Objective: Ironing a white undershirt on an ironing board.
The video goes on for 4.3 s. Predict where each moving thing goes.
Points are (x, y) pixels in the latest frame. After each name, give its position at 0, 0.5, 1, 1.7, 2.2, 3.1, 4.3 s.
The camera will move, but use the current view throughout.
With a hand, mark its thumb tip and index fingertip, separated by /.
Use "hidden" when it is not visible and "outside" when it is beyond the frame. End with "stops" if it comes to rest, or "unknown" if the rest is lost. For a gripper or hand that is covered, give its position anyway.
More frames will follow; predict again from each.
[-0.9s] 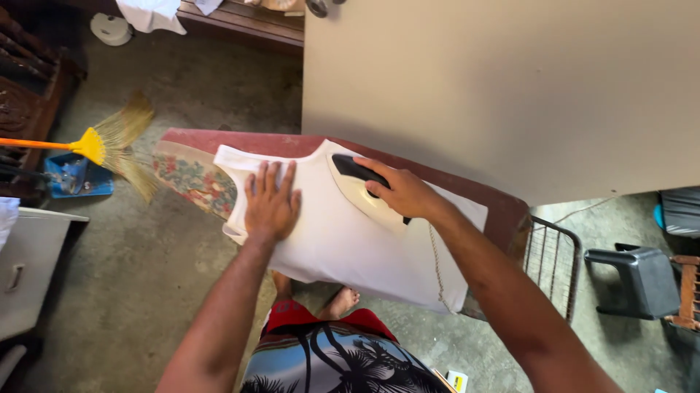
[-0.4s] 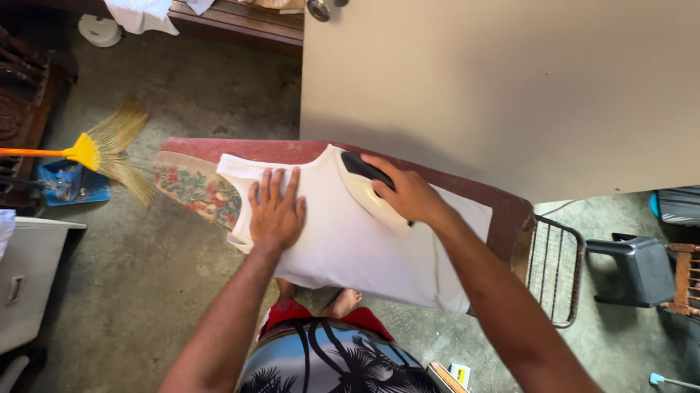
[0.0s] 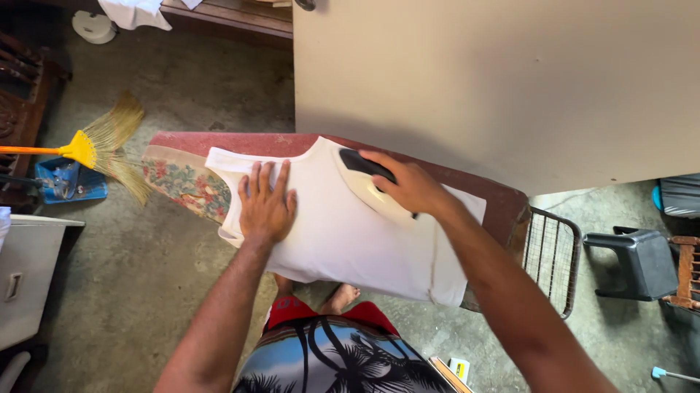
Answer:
white iron with black handle: (373, 184) (431, 203) (497, 235) (506, 252) (526, 242) (496, 221) (433, 211)
left hand: (294, 193)/(285, 161) (294, 193)/(286, 162) (294, 193)/(286, 162) (300, 180)/(290, 161) (331, 150)/(328, 146) (332, 148)/(327, 145) (326, 144)/(324, 140)
right hand: (378, 182)/(367, 153) (433, 200)/(426, 169) (506, 229)/(504, 201) (520, 250)/(518, 221) (534, 241)/(527, 211) (500, 219)/(491, 189) (438, 213)/(430, 181)

